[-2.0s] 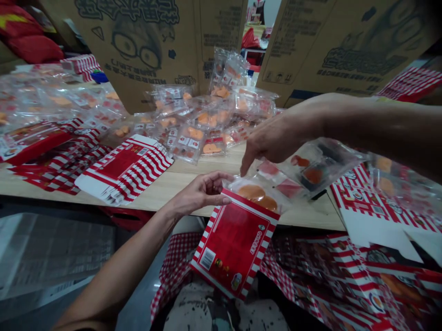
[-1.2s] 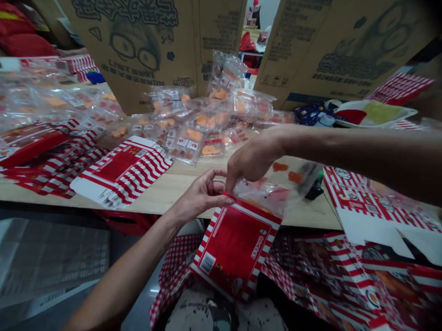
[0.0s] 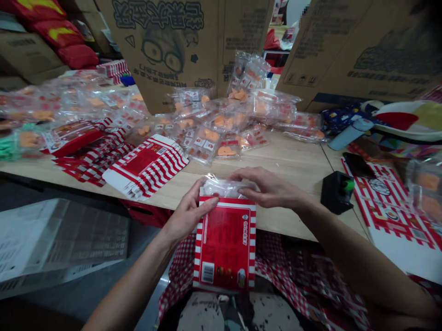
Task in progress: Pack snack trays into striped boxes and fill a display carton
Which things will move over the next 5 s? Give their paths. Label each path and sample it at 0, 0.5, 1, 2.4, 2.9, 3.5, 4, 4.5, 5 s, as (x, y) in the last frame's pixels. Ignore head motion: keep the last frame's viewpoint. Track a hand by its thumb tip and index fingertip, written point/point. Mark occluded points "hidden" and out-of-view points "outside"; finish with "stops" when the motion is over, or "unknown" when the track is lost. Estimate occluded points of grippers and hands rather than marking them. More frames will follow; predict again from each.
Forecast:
red and white striped box: (225, 242) (229, 166) (231, 164) (235, 166) (234, 168) (242, 183) (242, 219) (245, 226) (247, 228)
clear wrapped snack tray: (227, 188) (231, 150) (232, 156) (236, 155) hidden hidden hidden hidden hidden
left hand: (218, 195)/(215, 173) (212, 149)/(216, 151) (218, 146)/(219, 155) (218, 156)/(221, 157) (223, 156)/(223, 150) (234, 164)/(237, 154) (250, 172)/(246, 171) (240, 190)/(237, 191) (243, 195)/(246, 189)
right hand: (244, 189)/(229, 183) (251, 161)/(240, 137) (249, 161)/(243, 166) (257, 161)/(253, 159) (258, 159)/(255, 157) (261, 162)/(255, 159) (267, 181)/(257, 176) (264, 201)/(262, 195) (265, 199)/(261, 193)

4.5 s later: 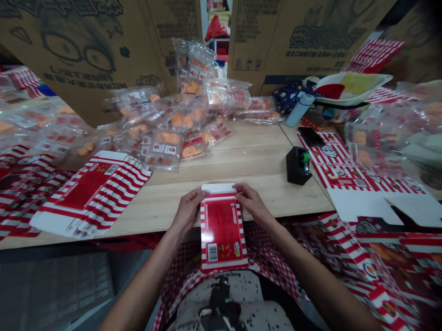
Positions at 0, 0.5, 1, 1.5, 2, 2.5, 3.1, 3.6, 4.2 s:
red and white striped box: (222, 229) (225, 231) (224, 231) (224, 232) (220, 233) (220, 234) (237, 168) (244, 168) (249, 167)
left hand: (209, 194)/(208, 195) (213, 198)/(217, 190) (214, 197)/(217, 194) (213, 191)/(220, 196) (203, 204)/(212, 197) (208, 210)/(212, 200) (239, 159)/(238, 157) (246, 161)/(248, 160) (244, 163)/(248, 164)
right hand: (236, 197)/(234, 191) (237, 195)/(232, 190) (233, 196)/(232, 198) (231, 194)/(232, 202) (231, 200)/(227, 201) (234, 201)/(234, 200) (312, 158)/(310, 161) (307, 168)/(311, 172) (294, 174)/(288, 173)

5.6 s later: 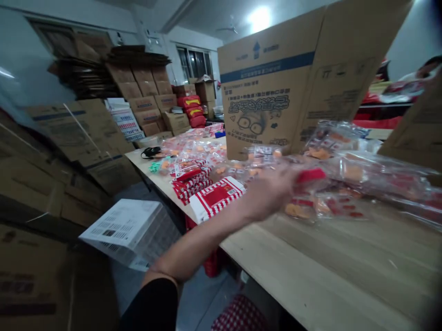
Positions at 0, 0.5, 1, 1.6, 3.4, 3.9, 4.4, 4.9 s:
red and white striped box: (309, 178) (196, 172) (196, 168) stops
red and white striped box: (216, 197) (216, 197) (221, 198) (283, 258) (369, 260) (356, 259) (317, 292) (327, 324)
left hand: (303, 189)/(304, 175) (192, 174)/(196, 165) (224, 210)/(226, 207) (289, 263)/(276, 230) (348, 270)/(336, 262) (342, 262)/(337, 272) (311, 241)/(305, 225) (328, 254)/(320, 237)

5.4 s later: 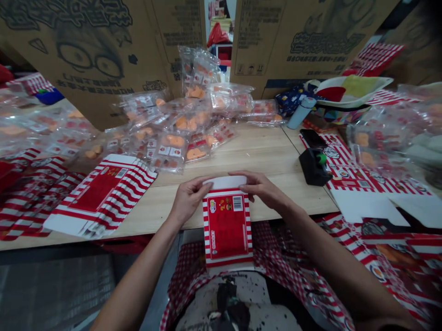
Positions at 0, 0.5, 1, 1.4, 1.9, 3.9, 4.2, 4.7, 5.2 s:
red and white striped box: (227, 223) (229, 230) (230, 231) (229, 232) (229, 231) (240, 173) (244, 171) (238, 172) (235, 168)
left hand: (213, 186)/(213, 180) (218, 200)/(218, 190) (216, 197)/(219, 193) (211, 202)/(217, 198) (211, 202)/(219, 198) (229, 174)/(235, 166) (236, 170)/(237, 167) (230, 177)/(231, 169) (226, 177)/(236, 170)
right hand: (239, 190)/(230, 176) (242, 201)/(233, 199) (245, 201)/(245, 196) (244, 201)/(244, 202) (250, 200)/(247, 202) (321, 172)/(327, 174) (322, 188)/(331, 191) (251, 182)/(244, 153) (231, 173)/(236, 148)

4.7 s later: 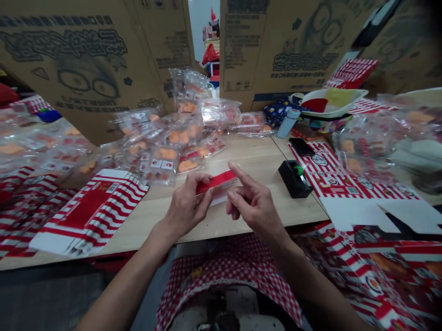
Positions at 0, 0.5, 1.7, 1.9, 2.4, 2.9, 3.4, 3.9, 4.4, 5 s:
red and white striped box: (218, 187) (216, 182) (169, 222) (162, 225) (213, 225) (206, 234) (202, 246) (209, 249) (210, 254) (205, 255)
clear wrapped snack tray: (162, 165) (162, 165) (161, 158) (213, 166) (236, 181) (233, 158) (223, 160) (227, 178) (227, 186) (211, 201)
left hand: (211, 191)/(210, 184) (206, 192)/(215, 185) (193, 198)/(194, 194) (174, 192)/(174, 190) (209, 187)/(213, 190) (194, 194)/(196, 201) (193, 202)/(195, 207) (195, 204)/(192, 197) (194, 213)/(199, 216) (197, 215)/(205, 207)
right hand: (228, 196)/(223, 168) (211, 187)/(219, 161) (165, 152)/(167, 150) (224, 176)/(214, 175) (252, 174)/(258, 177) (254, 153)/(258, 144) (245, 146)/(248, 133) (237, 153)/(234, 145) (222, 145)/(221, 139) (210, 199)/(200, 197)

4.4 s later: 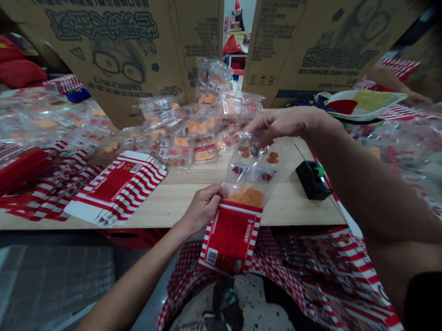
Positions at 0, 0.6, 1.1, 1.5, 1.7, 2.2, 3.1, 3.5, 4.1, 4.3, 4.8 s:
red and white striped box: (231, 236) (227, 236) (224, 215) (216, 179) (220, 181) (223, 181) (221, 181) (224, 181) (224, 189) (225, 189) (230, 206)
clear wrapped snack tray: (251, 175) (234, 187) (218, 178) (214, 163) (219, 167) (223, 169) (222, 175) (226, 173) hidden hidden hidden
left hand: (217, 197)/(221, 200) (221, 199)/(226, 193) (213, 190)/(220, 180) (206, 165)/(211, 165) (198, 166)/(202, 176) (202, 174)/(204, 181) (204, 179)/(191, 175) (205, 175)/(197, 180) (213, 189)/(219, 180) (218, 196)/(220, 182) (212, 185)/(214, 183)
right hand: (251, 134)/(250, 128) (235, 186)/(224, 182) (235, 184)/(222, 182) (233, 171)/(220, 172) (248, 178)/(235, 164) (249, 190)/(242, 171) (255, 190)/(252, 170) (250, 189)/(243, 173) (250, 183)/(239, 176) (250, 189)/(241, 181) (247, 183)/(246, 188)

